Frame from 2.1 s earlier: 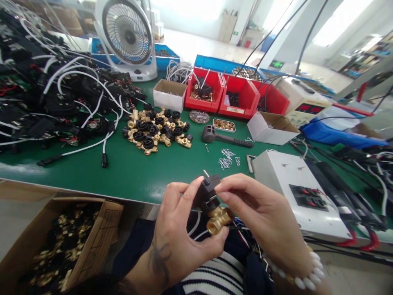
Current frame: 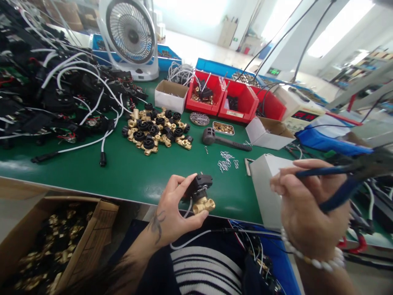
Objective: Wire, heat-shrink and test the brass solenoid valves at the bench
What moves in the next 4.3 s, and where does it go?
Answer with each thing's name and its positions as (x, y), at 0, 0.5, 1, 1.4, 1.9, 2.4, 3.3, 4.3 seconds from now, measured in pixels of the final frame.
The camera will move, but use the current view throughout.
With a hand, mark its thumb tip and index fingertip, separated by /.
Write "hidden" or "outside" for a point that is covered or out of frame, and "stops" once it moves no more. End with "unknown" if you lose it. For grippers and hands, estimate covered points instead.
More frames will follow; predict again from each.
blue-handled pliers: (350, 174) (224, 198) (245, 179) (227, 189) stops
dark gray mallet: (220, 140) (220, 140) (220, 140) (220, 140) (221, 122) (340, 135) (226, 186) (228, 184)
left hand: (201, 210)/(196, 175) (202, 211)/(198, 176) (200, 210)/(196, 176) (202, 208)/(196, 175) (202, 205)/(196, 172) (206, 204)/(198, 172) (207, 206)/(200, 173) (209, 206)/(203, 173)
right hand: (269, 179)/(272, 168) (240, 195)/(235, 190) (229, 188)/(232, 183) (229, 155)/(229, 145) (223, 131)/(226, 130) (315, 162)/(280, 176) (247, 195)/(266, 214) (256, 189)/(264, 212)

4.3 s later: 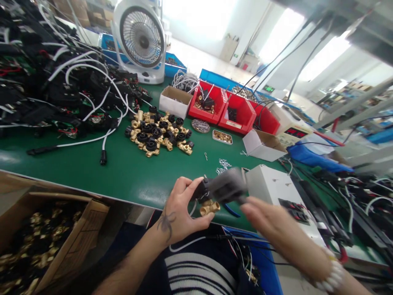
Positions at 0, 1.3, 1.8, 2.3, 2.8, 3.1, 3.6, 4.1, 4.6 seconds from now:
brass valve with black actuator housing: (204, 197) (207, 197) (199, 196) (208, 196) (210, 198) (212, 197) (208, 194) (210, 198) (217, 207)
dark gray mallet: (234, 191) (300, 180) (220, 202) (248, 188) (236, 195) (269, 192) (229, 203) (239, 162) (210, 145)
left hand: (208, 212)/(204, 179) (210, 212)/(207, 180) (211, 213)/(209, 180) (211, 209)/(204, 185) (213, 210)/(206, 199) (215, 210)/(207, 200) (214, 209)/(207, 200) (213, 210)/(205, 200) (217, 223)/(213, 201)
right hand: (256, 198)/(261, 220) (274, 192)/(272, 221) (233, 210)/(247, 229) (247, 199)/(258, 225) (239, 204)/(252, 228) (261, 201)/(264, 228) (240, 212)/(252, 233) (240, 172)/(246, 191) (218, 144)/(217, 141)

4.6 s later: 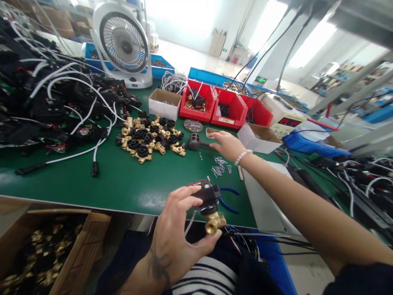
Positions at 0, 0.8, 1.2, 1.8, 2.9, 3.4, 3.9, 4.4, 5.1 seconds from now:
brass valve with black actuator housing: (210, 208) (240, 219) (231, 218) (233, 226) (239, 232) (236, 230) (234, 227) (234, 226) (225, 217)
dark gray mallet: (203, 144) (211, 148) stops
left hand: (212, 224)/(205, 203) (228, 222)/(235, 227) (232, 210)/(225, 196) (242, 219)/(224, 199) (229, 208)/(230, 200) (224, 204)/(228, 199) (219, 202)/(231, 201) (219, 201)/(231, 202) (207, 196)/(224, 196)
right hand: (211, 142)/(209, 139) (251, 220)/(240, 190) (250, 226)/(238, 189) (267, 168)/(267, 169) (268, 167)/(268, 170) (268, 165)/(268, 170) (269, 164)/(270, 172) (268, 163)/(270, 172) (270, 161)/(271, 171)

